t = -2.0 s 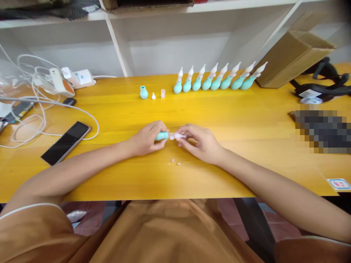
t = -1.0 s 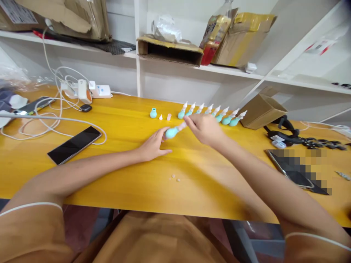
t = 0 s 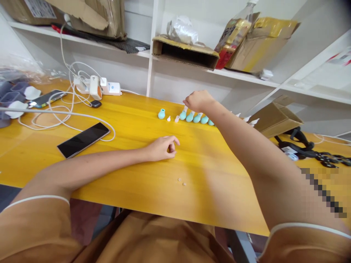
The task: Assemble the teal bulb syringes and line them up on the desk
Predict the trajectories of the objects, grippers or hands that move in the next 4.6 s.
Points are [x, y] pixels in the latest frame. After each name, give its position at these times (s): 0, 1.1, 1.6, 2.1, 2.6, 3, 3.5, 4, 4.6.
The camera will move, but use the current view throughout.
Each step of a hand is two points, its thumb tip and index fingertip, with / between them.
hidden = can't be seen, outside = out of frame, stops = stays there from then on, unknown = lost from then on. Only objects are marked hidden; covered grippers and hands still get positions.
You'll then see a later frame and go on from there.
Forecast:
white nozzle tip: [168, 119] [169, 119] [184, 137] [185, 150] [188, 151] [186, 156] [184, 159] [181, 162] [181, 163]
tiny translucent valve piece: [179, 180] [179, 180] [179, 180] [181, 166] [183, 152] [182, 157] hidden hidden hidden
left hand: [174, 153]/[178, 147] [175, 153]/[177, 150] [180, 178]/[181, 175] [179, 172]/[180, 171] [186, 154]/[181, 151] [185, 162]/[180, 153] [185, 168]/[179, 156] [184, 172]/[180, 160] [184, 173]/[181, 161]
right hand: [184, 101]/[190, 105] [172, 115]/[171, 117] [189, 136]/[189, 138] [186, 151]/[188, 153] [192, 151]/[192, 152] [189, 154]/[189, 156] [188, 156]/[187, 158] [186, 159]/[185, 160] [186, 161]/[185, 161]

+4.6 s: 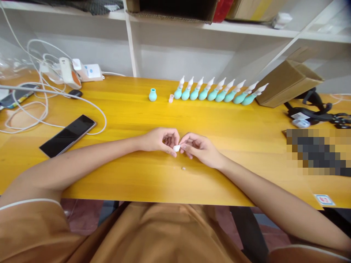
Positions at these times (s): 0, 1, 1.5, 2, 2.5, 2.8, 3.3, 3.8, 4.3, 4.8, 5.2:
white nozzle tip: [177, 148] [176, 144] [170, 136] stops
clear pinkish connector tube: [171, 99] [171, 99] [171, 99] [171, 100] [192, 134] [190, 143] [191, 148] [187, 153] [187, 154] [186, 157] [186, 159]
tiny pinkish valve piece: [183, 168] [183, 168] [183, 168] [183, 168] [183, 162] [182, 158] [182, 152] [183, 153] [181, 156] [181, 158] [180, 160]
left hand: [179, 159]/[176, 146] [178, 150]/[177, 143] [170, 136]/[171, 134] [177, 144]/[179, 142] [183, 173]/[184, 170] [185, 162]/[183, 161] [185, 153]/[180, 152] [186, 157]/[181, 153] [186, 159]/[178, 156] [186, 163]/[178, 159] [186, 163]/[178, 160]
right hand: [181, 145]/[180, 146] [178, 143]/[180, 144] [184, 110]/[176, 105] [172, 104]/[168, 105] [185, 140]/[185, 137] [187, 150]/[186, 145] [187, 159]/[191, 149] [183, 164]/[187, 155] [182, 167]/[185, 157] [182, 168]/[185, 159] [181, 169]/[184, 161]

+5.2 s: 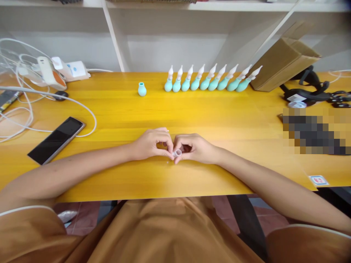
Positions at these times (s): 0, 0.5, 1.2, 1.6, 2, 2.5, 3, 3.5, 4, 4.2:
clear pinkish connector tube: [177, 153] [175, 159] [175, 160] [175, 160] [175, 161] [176, 158] [176, 161] [177, 158] [176, 161] [176, 163]
tiny pinkish valve piece: [173, 155] [171, 162] [171, 162] [171, 162] [171, 162] [171, 159] [172, 162] [171, 159] [171, 162] [171, 163]
left hand: [177, 158]/[170, 155] [177, 167]/[169, 161] [177, 167]/[168, 161] [176, 167]/[169, 161] [177, 167]/[167, 161] [176, 166]/[169, 158] [176, 168]/[169, 161] [175, 167]/[167, 156] [175, 169]/[167, 159] [175, 171]/[167, 160]
right hand: [173, 164]/[177, 155] [172, 169]/[175, 163] [171, 169]/[174, 163] [172, 169]/[175, 163] [171, 169]/[173, 165] [173, 168]/[176, 162] [171, 168]/[173, 163] [174, 167]/[176, 162] [172, 169]/[176, 165] [171, 169]/[175, 165]

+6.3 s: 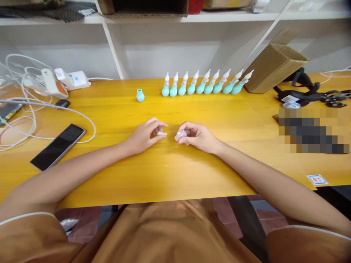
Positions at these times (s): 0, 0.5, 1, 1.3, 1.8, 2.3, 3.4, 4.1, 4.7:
white nozzle tip: [161, 134] [168, 136] [169, 145] [170, 145] [170, 146] [170, 146] [167, 151] stops
clear pinkish connector tube: [180, 135] [171, 144] [174, 145] [174, 145] [174, 145] [174, 145] [162, 149] [160, 150] [160, 148]
left hand: [165, 136]/[167, 129] [171, 138]/[170, 137] [173, 148]/[170, 145] [172, 150]/[170, 147] [171, 150]/[166, 148] [171, 150]/[167, 149] [171, 158]/[170, 149] [166, 164]/[171, 144] [162, 153]/[161, 150]
right hand: [177, 143]/[179, 135] [165, 153]/[171, 146] [162, 157]/[174, 149] [162, 157]/[174, 148] [162, 157]/[175, 148] [161, 156]/[174, 149] [164, 160]/[179, 154] [168, 164]/[176, 156] [168, 163]/[175, 154]

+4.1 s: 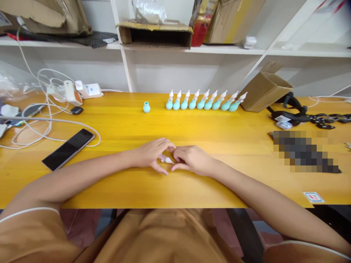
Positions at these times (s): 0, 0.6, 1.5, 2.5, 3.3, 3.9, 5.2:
white nozzle tip: [168, 161] [170, 159] [174, 161] [182, 141] [179, 150] [179, 152] [178, 153]
clear pinkish connector tube: [163, 158] [163, 155] [168, 160] [176, 137] [171, 149] [172, 151] [172, 152]
teal rubber bulb: [146, 107] [146, 107] [146, 107] [146, 107] [159, 150] stops
left hand: [168, 172]/[174, 152] [165, 160]/[164, 157] [170, 168]/[163, 161] [148, 115]/[152, 113] [151, 156]/[161, 147] [155, 156]/[164, 149] [159, 155]/[164, 149]
right hand: [170, 171]/[178, 164] [170, 170]/[177, 162] [171, 170]/[175, 165] [182, 141]/[181, 150] [176, 156]/[177, 156] [177, 158]/[179, 156] [176, 160]/[178, 158]

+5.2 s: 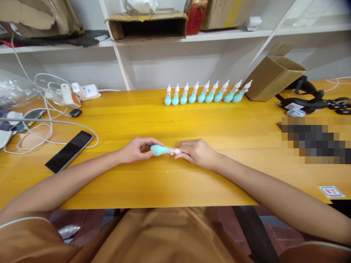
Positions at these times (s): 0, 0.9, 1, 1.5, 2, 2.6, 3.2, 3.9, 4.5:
white nozzle tip: [178, 151] [177, 155] [177, 155] [178, 153] [177, 152] [177, 139] [146, 117] [159, 93] [157, 92]
clear pinkish connector tube: [171, 150] [171, 156] [171, 155] [172, 153] [172, 152] [170, 142] [148, 122] [158, 99] [158, 97]
teal rubber bulb: [159, 150] [158, 155] [158, 154] [160, 153] [160, 152] [159, 146] [150, 130] [158, 105] [158, 103]
left hand: [157, 154]/[162, 147] [154, 159]/[164, 154] [155, 158]/[164, 153] [156, 157]/[165, 148] [157, 156]/[164, 147] [159, 150]/[160, 142] [149, 135]/[149, 125] [157, 109]/[159, 100] [158, 106]/[157, 99]
right hand: [175, 158]/[179, 156] [175, 163]/[180, 158] [175, 162]/[180, 157] [175, 159]/[179, 156] [175, 159]/[176, 158] [186, 141]/[187, 148] [176, 142]/[185, 145] [180, 130]/[186, 135] [177, 136]/[189, 138]

